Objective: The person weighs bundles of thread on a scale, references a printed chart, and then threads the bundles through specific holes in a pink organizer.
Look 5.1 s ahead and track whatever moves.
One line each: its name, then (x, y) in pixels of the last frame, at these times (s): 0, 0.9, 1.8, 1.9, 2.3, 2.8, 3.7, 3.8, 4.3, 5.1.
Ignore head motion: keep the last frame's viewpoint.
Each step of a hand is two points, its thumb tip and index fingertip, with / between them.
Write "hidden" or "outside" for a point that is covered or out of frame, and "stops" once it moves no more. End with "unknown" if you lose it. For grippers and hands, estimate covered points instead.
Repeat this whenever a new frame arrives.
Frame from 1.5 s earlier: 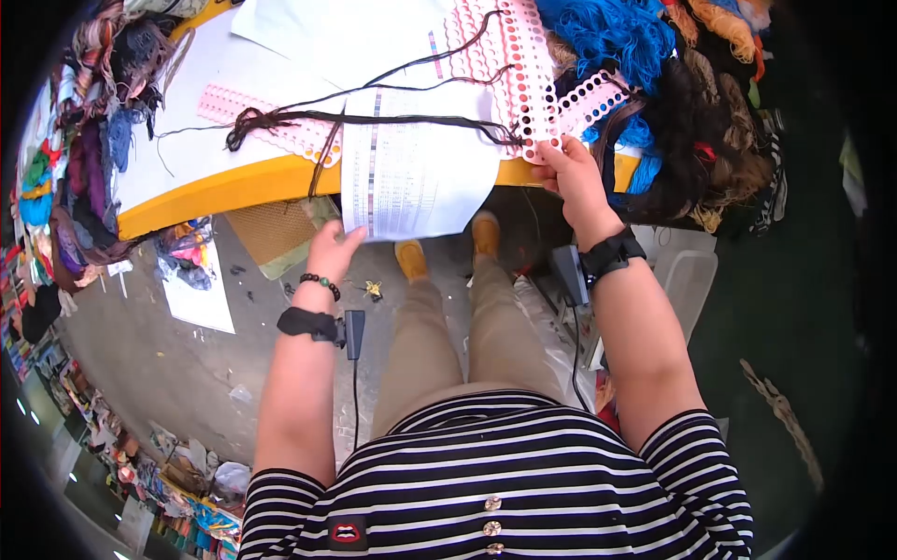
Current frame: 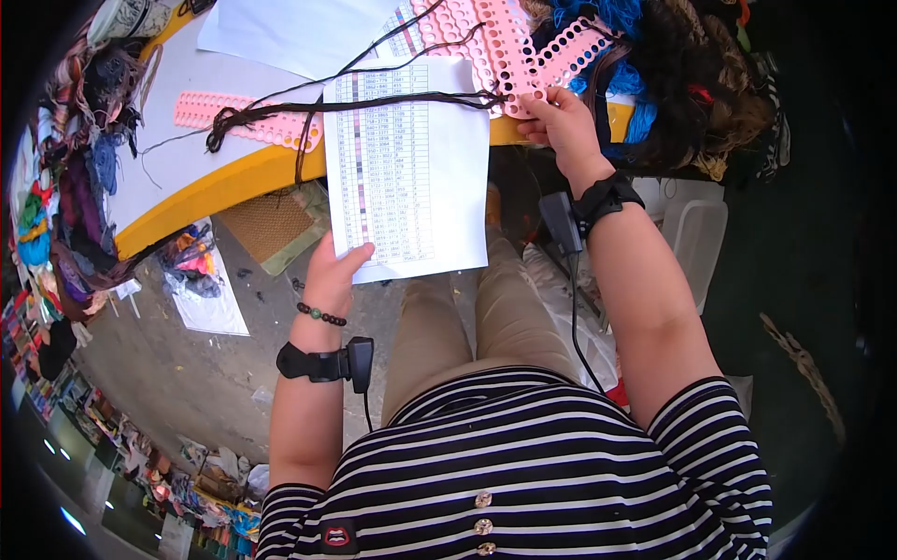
printed chart pages with photo: (409, 175) (412, 171) (404, 126) (404, 126) (420, 133) (436, 174) hidden hidden hidden hidden
pink thread organizer: (507, 45) (510, 47) (510, 14) (511, 9) outside outside outside outside outside hidden
dark brown thread bundle: (343, 105) (343, 105) (343, 105) (343, 105) (343, 105) (343, 105) (343, 105) (343, 105) (220, 63) (215, 24)
left hand: (371, 246)/(364, 220) (376, 243)/(367, 219) (349, 193)/(323, 187) (357, 175)/(333, 167) (363, 175)/(362, 178) (368, 200)/(374, 197) (227, 127)/(226, 54) (168, 15)/outside unknown
right hand: (526, 95)/(530, 99) (526, 96)/(529, 98) (560, 86)/(554, 90) (566, 66)/(561, 73) (554, 123)/(552, 115) (503, 161)/(498, 155) unknown

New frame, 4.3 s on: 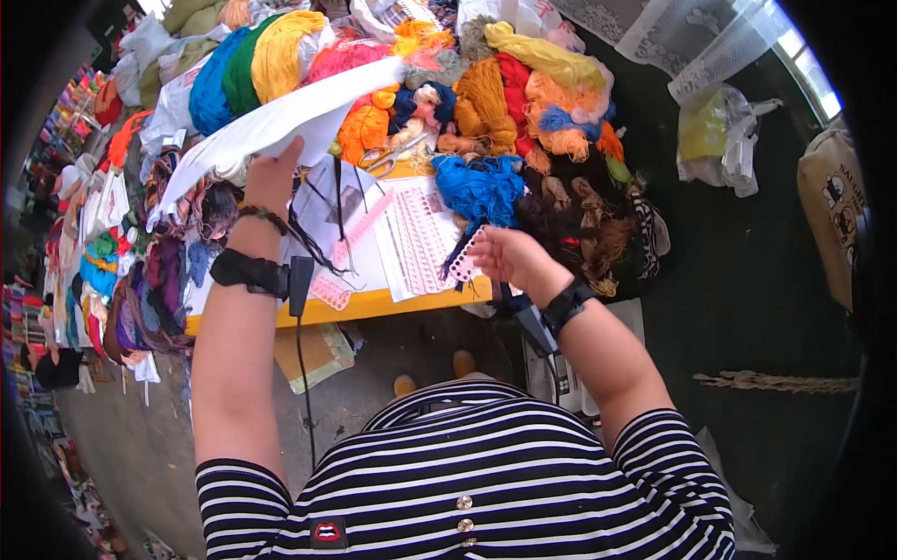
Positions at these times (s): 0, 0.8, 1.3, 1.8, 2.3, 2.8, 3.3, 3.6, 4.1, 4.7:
printed chart pages with photo: (273, 126) (292, 109) (261, 132) (172, 213) (283, 317) (313, 332) (291, 409) (290, 418) (316, 400) (342, 392)
pink thread organizer: (362, 231) hidden hidden (358, 273) stops
dark brown thread bundle: (311, 245) (315, 224) (318, 210) (391, 237) stops
left hand: (299, 143)/(294, 155) (272, 83)/(276, 98) (290, 74)/(295, 88) (180, 144)/(199, 147) (213, 306)/(237, 290) (305, 367)/(320, 360) (309, 421)/(280, 381) (297, 434)/(297, 415) (301, 425)/(301, 433) (329, 414)/(329, 422)
right hand: (487, 226)/(475, 240) (500, 259)/(497, 265) (446, 200)/(474, 140) (458, 179)/(454, 180) (364, 252)/(366, 188) (353, 365)/(337, 356) (319, 403)/(306, 398) (294, 402)/(289, 396) (393, 296)/(397, 279) (410, 281)/(411, 277)

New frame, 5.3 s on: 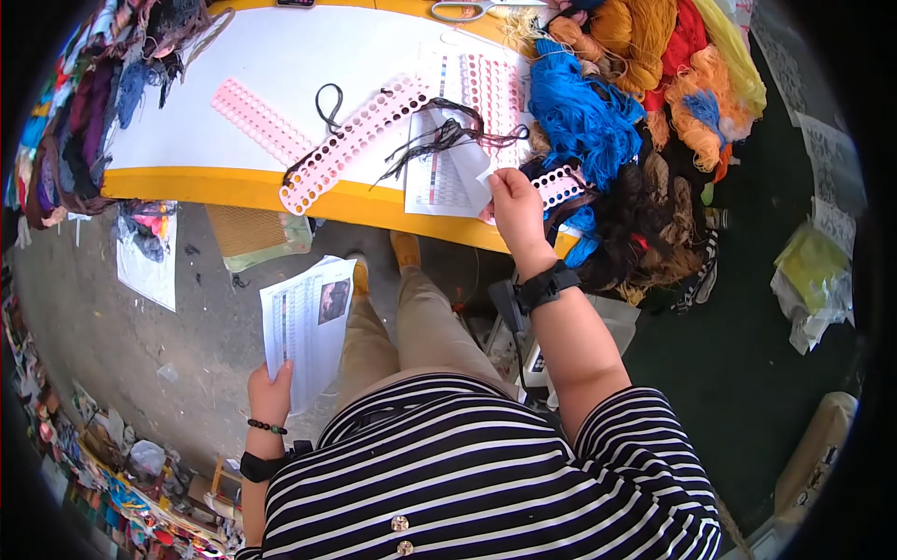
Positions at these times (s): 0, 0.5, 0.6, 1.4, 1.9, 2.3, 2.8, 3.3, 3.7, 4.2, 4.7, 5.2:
printed chart pages with photo: (307, 325) (307, 320) (308, 321) (310, 322) (310, 325) (312, 325) (314, 321) (314, 317) (312, 312) (272, 333) (262, 358) (269, 327)
pink thread organizer: (353, 141) (353, 141) (353, 141) (353, 141) (353, 141) (353, 141) (353, 141) (353, 141) (353, 141) (360, 130) (358, 119) (340, 138)
pink thread organizer: (555, 186) (555, 186) (555, 186) (555, 186) (555, 186) (555, 186) (555, 186) (548, 207) (557, 217) (537, 204) stops
left hand: (287, 362)/(284, 363) (289, 358)/(286, 359) (289, 357)/(285, 359) (289, 358)/(287, 359) (290, 359)/(287, 360) (293, 358)/(289, 361) (294, 356)/(289, 359) (291, 351)/(285, 350) (288, 349)/(282, 347) (261, 372)/(261, 375) (258, 389)/(260, 388) (257, 365)/(257, 366)
right hand: (492, 178)/(489, 180) (509, 173)/(508, 177) (511, 172)/(510, 177) (441, 219)/(443, 190) (448, 208)/(455, 189) (454, 200)/(461, 181) (473, 210)/(484, 202) (551, 217)/(547, 219) (565, 235)/(558, 234) (303, 161)/(307, 131) (295, 187)/(311, 143) (472, 185)/(496, 167)

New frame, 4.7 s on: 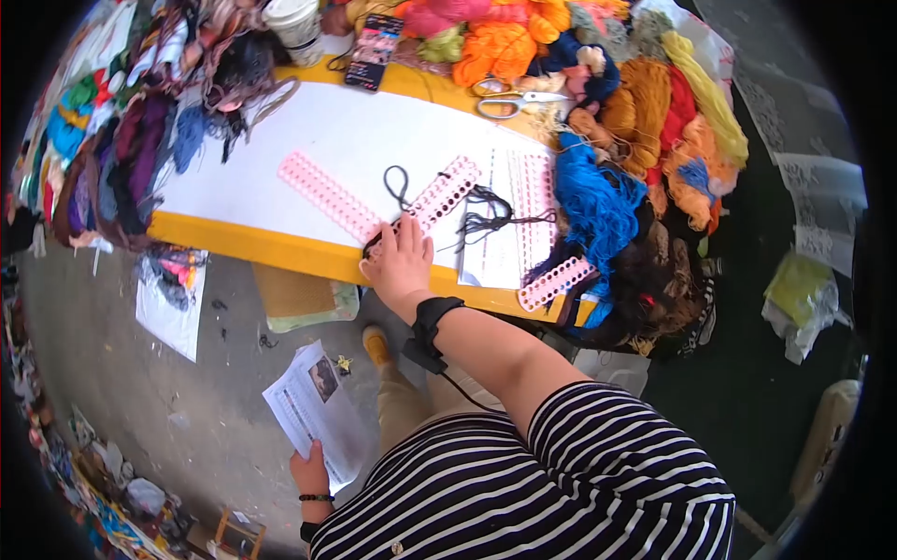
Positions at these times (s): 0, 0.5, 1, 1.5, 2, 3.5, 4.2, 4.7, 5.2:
printed chart pages with photo: (320, 413) (332, 385) (345, 388) (354, 379) (357, 371) (270, 524) (258, 484) (260, 475) (248, 479)
pink thread organizer: (425, 207) (418, 224) stops
pink thread organizer: (556, 281) (556, 281) (554, 279) (613, 338) (661, 352) (778, 484) (580, 533) (618, 491) hidden
left hand: (315, 441)/(314, 441) (322, 419)/(318, 420) (332, 419)/(324, 416) (335, 410)/(326, 405) (333, 401)/(324, 394) outside/(223, 513) (244, 527)/(225, 477) (245, 517)/(222, 469) (234, 517)/(215, 476)
right hand: (370, 262)/(386, 225) (518, 266)/(537, 250) (566, 275)/(571, 279) (617, 357)/(621, 330) (650, 384)/(658, 354) (775, 477)/(775, 456) (585, 539)/(551, 527) (612, 492)/(598, 487) unknown

